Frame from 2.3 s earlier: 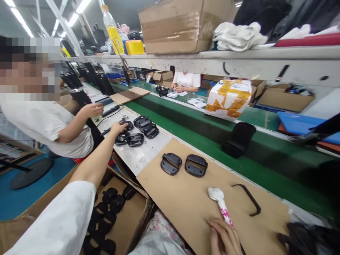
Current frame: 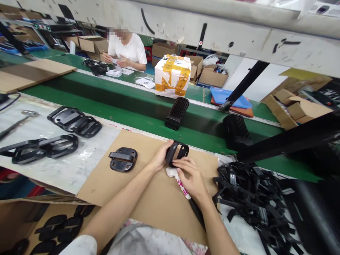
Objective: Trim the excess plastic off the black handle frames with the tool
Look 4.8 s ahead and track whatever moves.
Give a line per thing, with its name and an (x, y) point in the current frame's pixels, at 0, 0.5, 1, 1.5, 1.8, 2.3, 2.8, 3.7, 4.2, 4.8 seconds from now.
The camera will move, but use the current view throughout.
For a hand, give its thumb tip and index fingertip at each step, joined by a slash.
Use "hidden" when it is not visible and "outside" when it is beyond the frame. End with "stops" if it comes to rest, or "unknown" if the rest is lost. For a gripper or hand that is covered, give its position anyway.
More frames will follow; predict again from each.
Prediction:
hammer with white-wrapped head: (185, 193) (185, 193) (185, 193) (185, 193) (185, 193) (185, 193) (185, 193) (192, 203) (190, 205) (193, 197)
black plastic handle frame: (177, 154) (185, 161) (186, 162) (186, 162) (185, 163) (201, 164) (201, 164) (177, 156) (180, 162) (181, 163)
left hand: (174, 140)/(174, 146) (183, 148)/(180, 153) (185, 150)/(183, 156) (185, 149)/(181, 156) (180, 146)/(176, 157) (189, 157)/(188, 166) (189, 156)/(186, 166) (176, 145)/(169, 153) (180, 151)/(173, 160) (181, 152)/(175, 161)
right hand: (180, 167)/(173, 163) (180, 166)/(192, 148) (182, 167)/(191, 148) (184, 169)/(192, 148) (183, 170)/(190, 149) (205, 168)/(212, 149) (203, 171)/(214, 148) (189, 193)/(185, 198) (182, 205)/(190, 187) (190, 202)/(193, 187)

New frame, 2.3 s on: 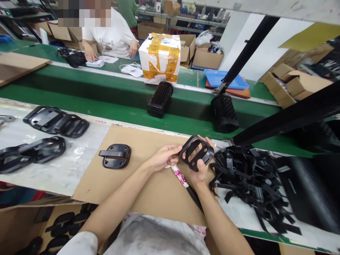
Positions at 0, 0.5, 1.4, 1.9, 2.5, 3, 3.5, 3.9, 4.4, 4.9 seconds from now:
hammer with white-wrapped head: (185, 183) (185, 183) (190, 191) (188, 192) (190, 184) (184, 182) (203, 183) (203, 187) (197, 185) (196, 184)
black plastic handle frame: (197, 152) (197, 152) (171, 147) (175, 153) (176, 154) (175, 155) (170, 149) (171, 163) (182, 167) (174, 150)
left hand: (183, 146)/(183, 156) (182, 145)/(180, 156) (169, 136)/(164, 145) (174, 142)/(167, 151) (175, 142)/(170, 152) (174, 142)/(169, 152) (166, 130)/(159, 144) (168, 131)/(160, 155) (179, 176)/(174, 178) (176, 143)/(164, 149)
right hand: (200, 157)/(207, 136) (198, 159)/(209, 135) (186, 182)/(183, 186) (180, 195)/(188, 175) (187, 190)/(190, 175) (185, 189)/(187, 175) (197, 190)/(200, 182) (185, 191)/(192, 182) (186, 180)/(186, 180) (197, 181)/(190, 179)

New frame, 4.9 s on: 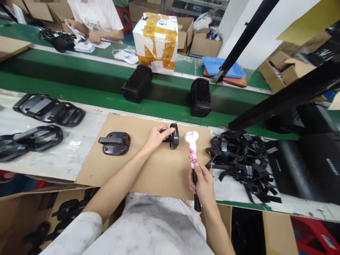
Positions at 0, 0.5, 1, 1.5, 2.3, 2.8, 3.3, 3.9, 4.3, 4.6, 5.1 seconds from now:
hammer with white-wrapped head: (193, 164) (180, 164) (190, 161) (186, 155) (185, 174) (185, 174) (185, 174) (185, 174) (185, 174) (182, 164) (179, 153)
black plastic handle frame: (173, 135) (172, 137) (171, 137) (153, 135) (178, 150) (183, 153) (184, 142) (182, 155) (168, 158) (21, 125) outside
left hand: (175, 128)/(163, 135) (175, 130)/(162, 137) (174, 129)/(161, 136) (147, 114)/(142, 126) (171, 139)/(179, 135) (172, 135)/(174, 153) (177, 138)/(179, 138) (178, 137)/(175, 149) (167, 148)/(161, 153) (7, 119)/(9, 116) outside
right hand: (194, 162)/(188, 162) (184, 160)/(180, 163) (186, 160)/(181, 160) (187, 159)/(186, 151) (183, 138)/(186, 136) (187, 139)/(185, 135) (177, 144)/(183, 134) (184, 141)/(185, 136) (176, 153)/(177, 142) unknown

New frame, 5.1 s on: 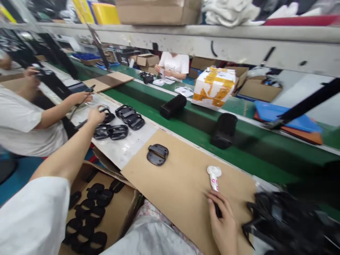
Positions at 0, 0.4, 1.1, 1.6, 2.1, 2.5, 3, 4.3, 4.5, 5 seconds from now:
hammer with white-wrapped head: (215, 190) (226, 206) (225, 209) stops
black plastic handle frame: (106, 115) (114, 119) stops
black plastic handle frame: (157, 154) (158, 153) (212, 160) (207, 158) (213, 170) (214, 173) (220, 180) (209, 182) (217, 180) (229, 180)
black U-shaped strip: hidden hidden (259, 181) (235, 161) (219, 161) (221, 164) (223, 167) hidden hidden hidden
left hand: (108, 111)/(106, 107) (158, 152)/(160, 144) (213, 158)/(211, 161) (207, 156)/(208, 160) (213, 158)/(211, 165) (212, 160)/(209, 169) (219, 167)/(216, 174) (216, 161)/(208, 172) (220, 164)/(216, 175) (224, 177)/(222, 177)
right hand: (210, 200)/(206, 195) (229, 211)/(221, 203) (277, 186)/(271, 182) (244, 163)/(245, 164) (230, 167)/(232, 170) (230, 170)/(232, 174) (234, 172)/(240, 176) (216, 172)/(213, 166) (225, 171)/(223, 165) (238, 171)/(237, 166)

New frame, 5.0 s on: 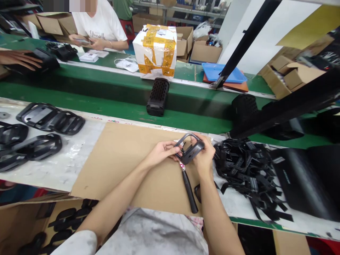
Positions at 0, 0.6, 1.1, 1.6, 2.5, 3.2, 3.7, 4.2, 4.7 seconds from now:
black plastic handle frame: (190, 148) (190, 146) (191, 147) (191, 146) (187, 151) (176, 156) (177, 154) (172, 152) (172, 156)
left hand: (181, 149)/(182, 149) (182, 149)/(182, 146) (180, 150)/(180, 147) (180, 147)/(181, 144) (177, 142)/(180, 149) (174, 137)/(174, 148) (174, 138)/(172, 145) unknown
right hand: (193, 138)/(192, 134) (194, 138)/(193, 133) (195, 137)/(196, 133) (195, 138)/(196, 133) (187, 140)/(186, 137) (180, 147)/(175, 142) (180, 146)/(176, 138) (180, 143)/(175, 138) (178, 144)/(175, 141)

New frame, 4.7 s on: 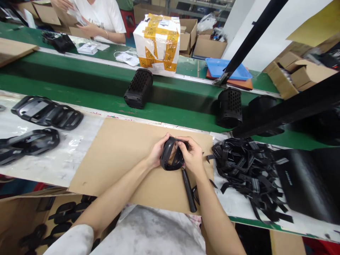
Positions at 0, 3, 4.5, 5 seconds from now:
black plastic handle frame: (173, 154) (160, 134) (161, 138) (164, 138)
black U-shaped strip: (194, 193) (208, 182) (201, 152) (201, 152)
left hand: (173, 133)/(170, 150) (148, 116)/(148, 134) (156, 125)/(154, 134) (159, 125)/(158, 132)
right hand: (179, 141)/(176, 139) (195, 194)/(199, 194) unknown

